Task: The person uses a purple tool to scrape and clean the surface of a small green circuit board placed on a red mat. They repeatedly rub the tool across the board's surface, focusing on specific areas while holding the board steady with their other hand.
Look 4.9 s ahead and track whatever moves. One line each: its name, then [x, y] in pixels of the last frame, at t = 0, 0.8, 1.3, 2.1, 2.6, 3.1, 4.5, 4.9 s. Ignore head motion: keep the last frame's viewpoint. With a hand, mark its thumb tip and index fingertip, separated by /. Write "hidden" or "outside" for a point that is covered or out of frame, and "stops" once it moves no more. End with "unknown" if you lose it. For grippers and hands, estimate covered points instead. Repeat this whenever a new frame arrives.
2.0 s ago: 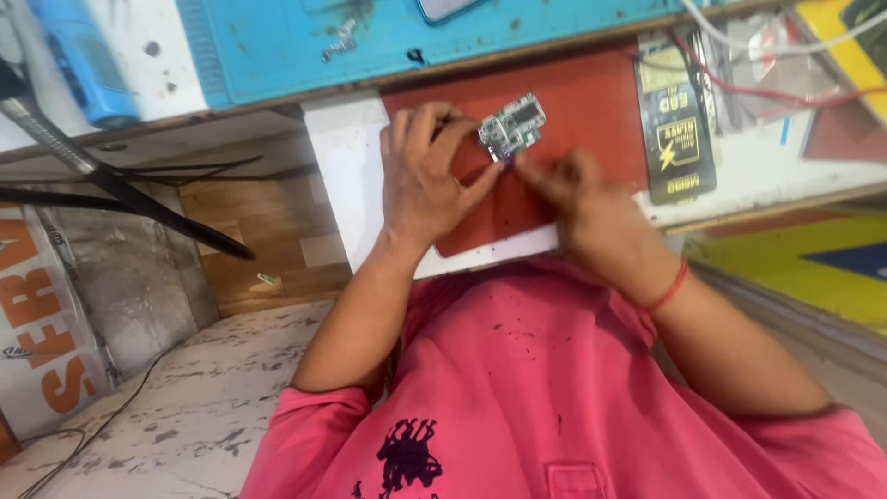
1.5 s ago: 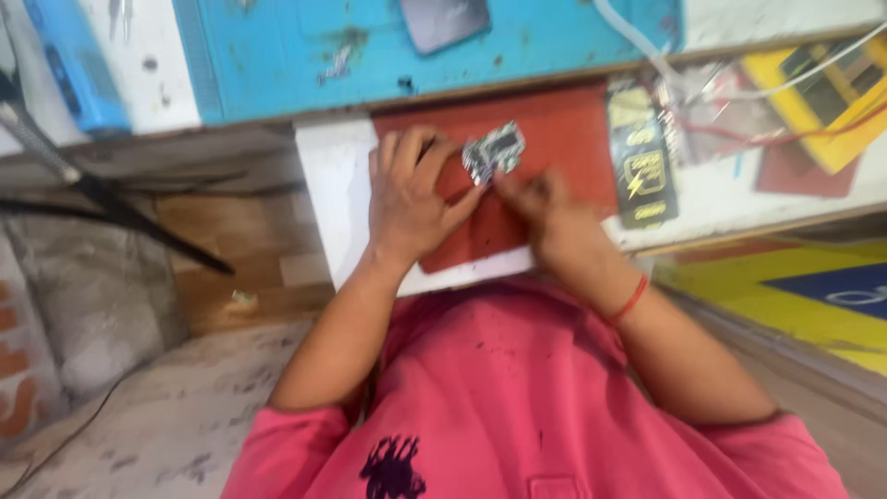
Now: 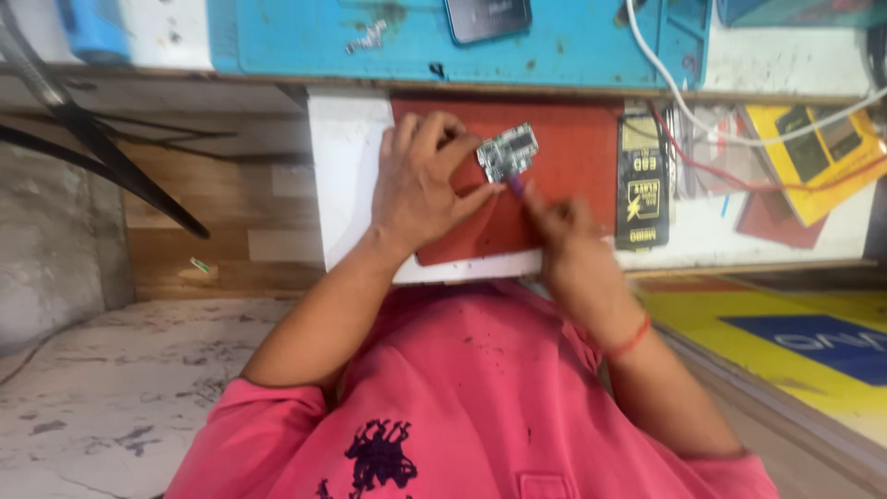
purple toothbrush: [517, 184] [502, 188] [496, 172] [528, 193] [537, 164] [543, 165] [509, 189] [535, 171]
right hand: [555, 238]/[529, 176] [538, 226]/[507, 179] [540, 225]/[506, 176] [556, 231]/[533, 177] [561, 220]/[552, 178] [577, 208]/[552, 164] [553, 241]/[522, 184] [563, 209]/[534, 163]

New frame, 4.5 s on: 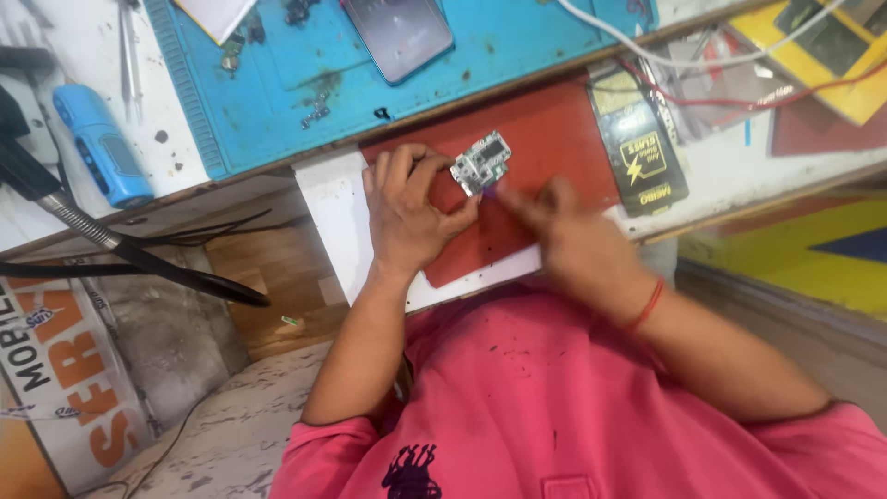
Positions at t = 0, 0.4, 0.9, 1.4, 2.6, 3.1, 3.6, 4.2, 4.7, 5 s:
purple toothbrush: [491, 190] [506, 167] [502, 158] [494, 147] [502, 167] [508, 155] [509, 145] [491, 193] [509, 154] [500, 172]
right hand: [550, 227]/[502, 181] [547, 194]/[502, 160] [547, 198]/[511, 165] [548, 192]/[503, 156] [554, 200]/[511, 170] [558, 193]/[515, 160] [556, 186]/[518, 150] [547, 224]/[499, 180] [562, 201]/[517, 161] [554, 202]/[514, 171]

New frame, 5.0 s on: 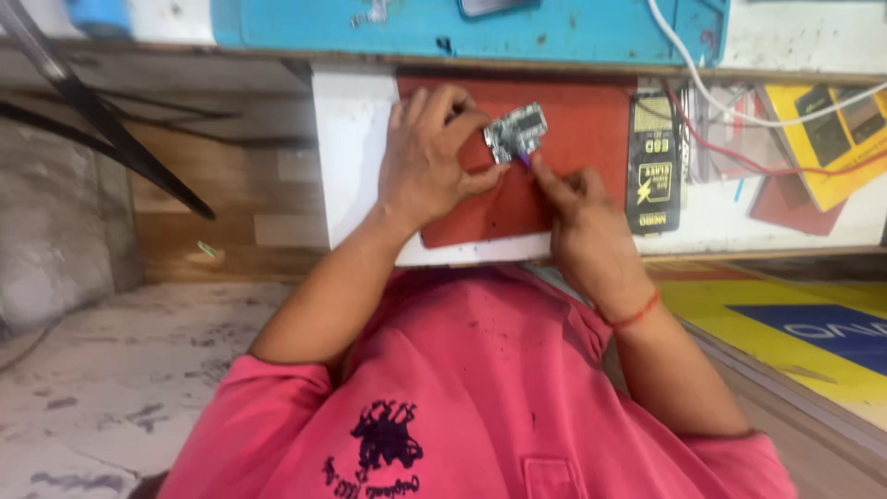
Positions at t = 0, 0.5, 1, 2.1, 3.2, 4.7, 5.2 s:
purple toothbrush: [524, 158] [511, 167] [508, 164] [516, 171] [498, 221] [464, 182] [458, 148]
small green circuit board: [514, 132] [517, 135] [515, 137] [513, 134] [509, 138] [498, 152] [497, 151]
left hand: [497, 175]/[483, 126] [494, 173]/[482, 126] [495, 171]/[478, 122] [496, 168]/[478, 126] [452, 255]/[477, 225] [441, 225]/[448, 190] [434, 207]/[444, 159]
right hand: [566, 202]/[538, 161] [555, 202]/[522, 159] [556, 198]/[523, 156] [545, 209]/[528, 174] [537, 209]/[513, 195] [523, 160]/[519, 129] [524, 160]/[523, 133]

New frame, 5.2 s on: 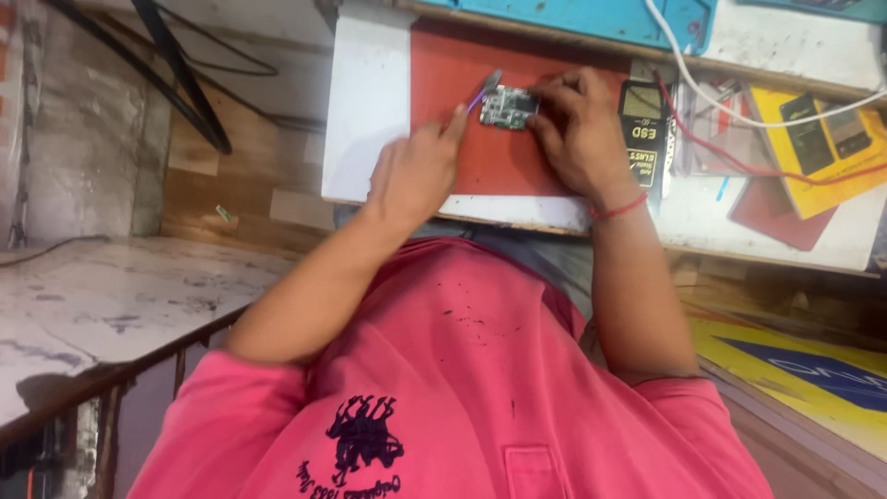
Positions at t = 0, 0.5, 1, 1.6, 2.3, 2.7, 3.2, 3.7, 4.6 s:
purple toothbrush: [473, 104] [474, 120] [483, 133] [461, 105] [457, 113] [454, 124] [450, 112] [449, 105] [452, 118]
small green circuit board: [509, 108] [506, 104] [497, 103] [497, 92] [492, 100] stops
left hand: [441, 159]/[458, 114] [439, 157]/[461, 120] [443, 165]/[469, 122] [431, 154]/[448, 119] [431, 156]/[442, 123] [410, 166]/[438, 123] stops
right hand: [534, 125]/[536, 96] [534, 119]/[531, 85] [527, 117]/[530, 83] [516, 122]/[522, 76] [511, 128]/[517, 83] [516, 123]/[522, 86] [516, 120]/[519, 84] [516, 120]/[519, 87] [512, 130]/[519, 85]

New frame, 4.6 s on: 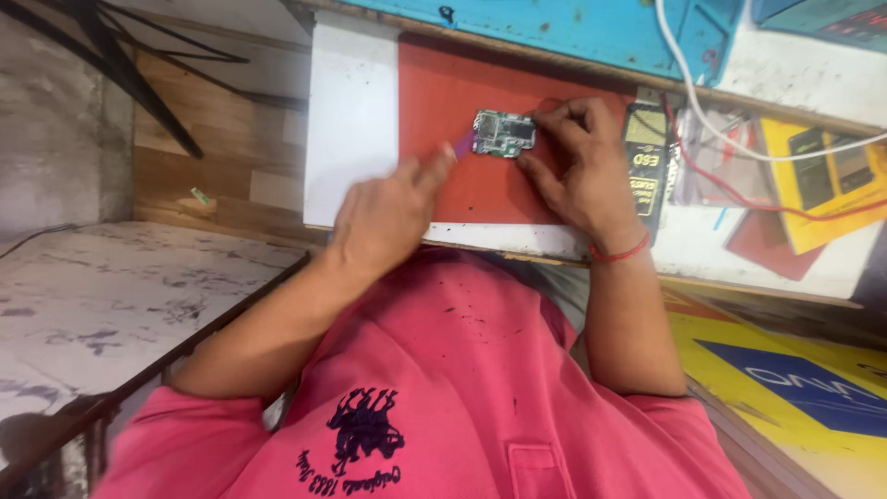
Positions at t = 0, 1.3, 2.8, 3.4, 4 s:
purple toothbrush: [464, 144] [478, 155] [492, 179] [480, 157] [483, 169]
left hand: [417, 187]/[446, 148] [431, 195]/[463, 155] [449, 217]/[478, 170] [436, 192]/[467, 152] [428, 200]/[464, 165]

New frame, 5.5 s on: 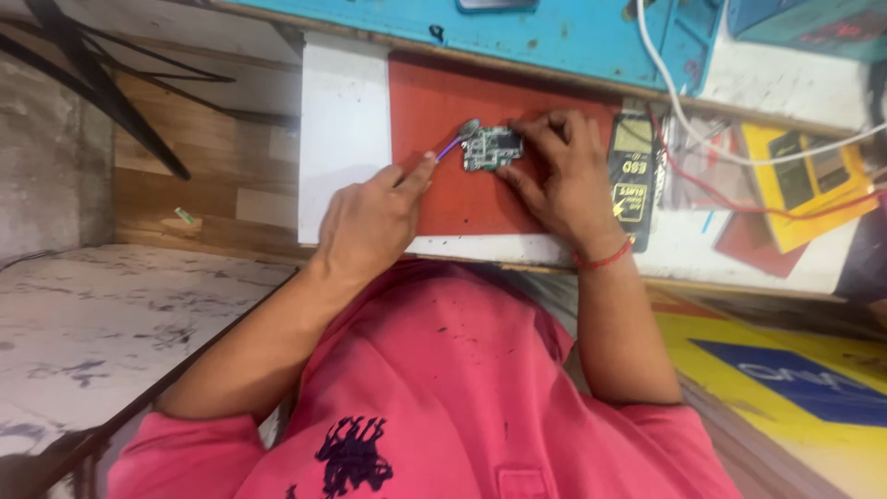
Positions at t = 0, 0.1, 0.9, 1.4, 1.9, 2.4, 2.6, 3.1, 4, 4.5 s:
purple toothbrush: [446, 150] [467, 180] [461, 177] [465, 179] [465, 185] [463, 186] [463, 175] [463, 187] [461, 140] [478, 174]
left hand: [413, 195]/[434, 162] [414, 212]/[450, 176] [415, 207]/[445, 172] [415, 215]/[446, 179] [413, 217]/[448, 178] [415, 218]/[448, 181] [413, 213]/[444, 173] [412, 217]/[448, 180] [426, 196]/[443, 157] [450, 210]/[465, 185]
right hand: [502, 172]/[514, 122] [503, 171]/[512, 123] [500, 175]/[511, 127] [500, 173]/[511, 127] [500, 177]/[512, 128] [503, 176]/[515, 128] [502, 175]/[514, 127] [505, 175]/[515, 128] [506, 175]/[521, 132] [528, 176]/[529, 133]

